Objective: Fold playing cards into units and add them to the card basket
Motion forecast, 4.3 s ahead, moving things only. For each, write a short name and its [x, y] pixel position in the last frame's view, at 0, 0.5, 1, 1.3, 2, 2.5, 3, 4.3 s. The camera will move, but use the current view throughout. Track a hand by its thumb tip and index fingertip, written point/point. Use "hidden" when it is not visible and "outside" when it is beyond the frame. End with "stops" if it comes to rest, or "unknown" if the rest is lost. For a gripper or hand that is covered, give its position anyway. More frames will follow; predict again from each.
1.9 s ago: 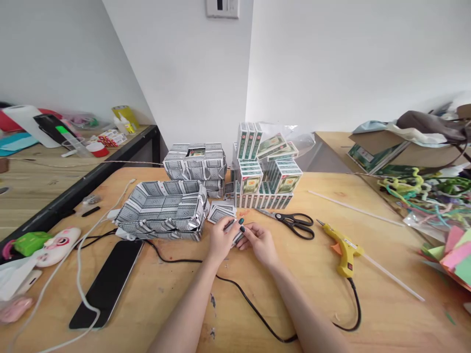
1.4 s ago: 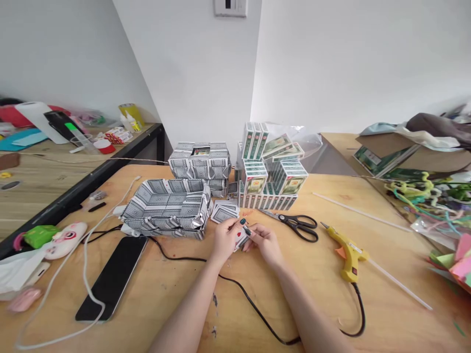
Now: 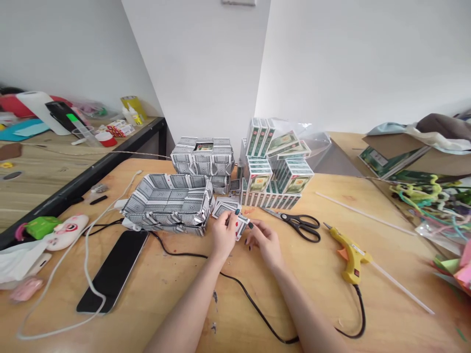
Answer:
red hearts playing card: [241, 227] [252, 226] [253, 228] [252, 228] [255, 227] [255, 226] [254, 224] [251, 223]
left hand: [235, 214]/[238, 221] [250, 226]/[253, 221] [246, 229]/[253, 222] [244, 232]/[254, 222] [246, 232]/[253, 225] [247, 229]/[252, 225] [246, 230]/[251, 223] [243, 223]/[249, 219]
right hand: [252, 227]/[246, 224] [259, 224]/[256, 222] [260, 226]/[258, 226] [261, 225]/[258, 225] [264, 227]/[258, 223] [262, 225]/[258, 223] [263, 223]/[259, 224] [259, 226]/[254, 221]

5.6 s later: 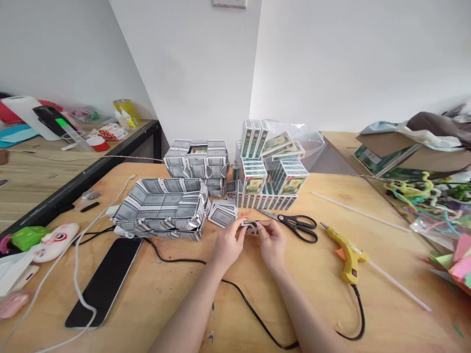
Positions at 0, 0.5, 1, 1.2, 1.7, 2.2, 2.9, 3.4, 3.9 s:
right hand: [258, 224]/[257, 226] [258, 225]/[257, 226] [259, 226]/[257, 227] [260, 226]/[258, 227] [261, 224]/[259, 224] [254, 225]/[255, 225] [259, 222]/[255, 233] [256, 222]/[253, 237] [256, 222]/[251, 225]

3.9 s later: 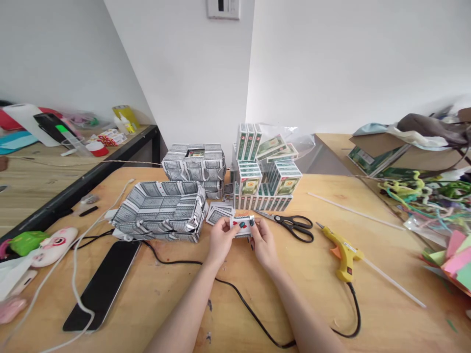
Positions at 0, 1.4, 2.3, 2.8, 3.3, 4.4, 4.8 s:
red hearts playing card: [242, 227] [242, 223] [246, 229] [245, 227] [246, 229] [248, 225] [247, 216]
left hand: [240, 225]/[236, 223] [236, 222]/[236, 217] [243, 229]/[248, 228] [240, 231]/[247, 224] [239, 233]/[246, 224] [240, 233]/[247, 223] [240, 228]/[239, 214]
right hand: [252, 223]/[248, 225] [249, 228]/[249, 223] [252, 229]/[249, 231] [251, 229]/[248, 224] [254, 227]/[249, 226] [257, 225]/[253, 225] [259, 220]/[258, 223]

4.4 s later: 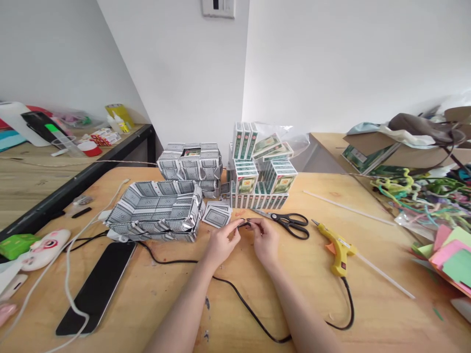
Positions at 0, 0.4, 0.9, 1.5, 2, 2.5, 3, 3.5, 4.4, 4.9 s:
red hearts playing card: [245, 224] [244, 215] [241, 216] [240, 228] [245, 233] [246, 237] [246, 241] [245, 241] [240, 230] [241, 230]
left hand: [237, 232]/[244, 221] [237, 227]/[236, 213] [234, 221]/[234, 218] [234, 225]/[237, 217] [236, 228]/[241, 220] [239, 229]/[243, 229] [239, 230]/[245, 228] [239, 229]/[244, 223] [232, 225]/[235, 225] [237, 225]/[238, 225]
right hand: [254, 224]/[250, 224] [255, 219]/[255, 222] [242, 226]/[242, 230] [248, 225]/[245, 224] [247, 225]/[245, 226] [245, 226]/[243, 229] [246, 228]/[244, 230] [246, 228]/[243, 228] stops

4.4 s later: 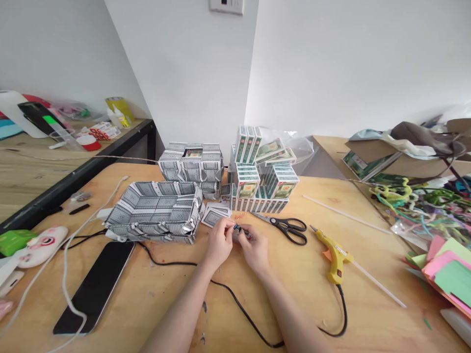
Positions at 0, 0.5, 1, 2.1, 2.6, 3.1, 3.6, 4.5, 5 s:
left hand: [231, 228]/[234, 228] [236, 228]/[237, 229] [234, 230]/[236, 230] [230, 227]/[232, 229] [228, 223]/[230, 223] [229, 221]/[232, 215] [235, 233]/[231, 232] [240, 231]/[237, 217] [229, 221]/[227, 223]
right hand: [241, 232]/[236, 229] [244, 232]/[240, 229] [244, 236]/[238, 231] [242, 237]/[236, 232] [240, 233]/[233, 229] [244, 225]/[244, 226] [245, 226]/[245, 225] [248, 223]/[245, 228] [240, 225]/[238, 230]

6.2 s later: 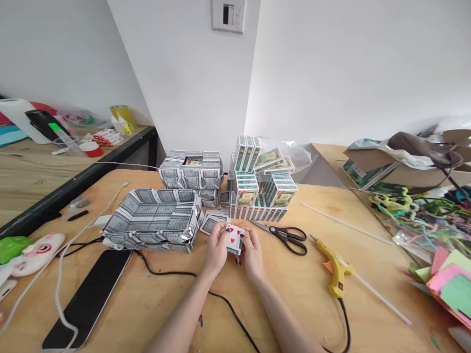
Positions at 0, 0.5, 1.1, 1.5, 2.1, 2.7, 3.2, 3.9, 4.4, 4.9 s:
red hearts playing card: [234, 238] [232, 239] [232, 241] [231, 242] [229, 245] [228, 244] [229, 243] [231, 242] [232, 245] [235, 248]
left hand: [228, 232]/[229, 228] [227, 233]/[230, 231] [225, 235]/[229, 231] [226, 233]/[229, 234] [228, 232]/[226, 229] [230, 232]/[230, 230] [233, 232]/[233, 235] [231, 229]/[233, 231] [234, 232]/[236, 234] [236, 235]/[238, 238]
right hand: [242, 236]/[241, 232] [240, 237]/[238, 233] [239, 237]/[238, 234] [238, 237]/[238, 239] [238, 235]/[238, 240] [234, 240]/[227, 242] [232, 240]/[226, 239] [234, 241]/[226, 238] [236, 238]/[230, 250] [239, 244]/[235, 250]

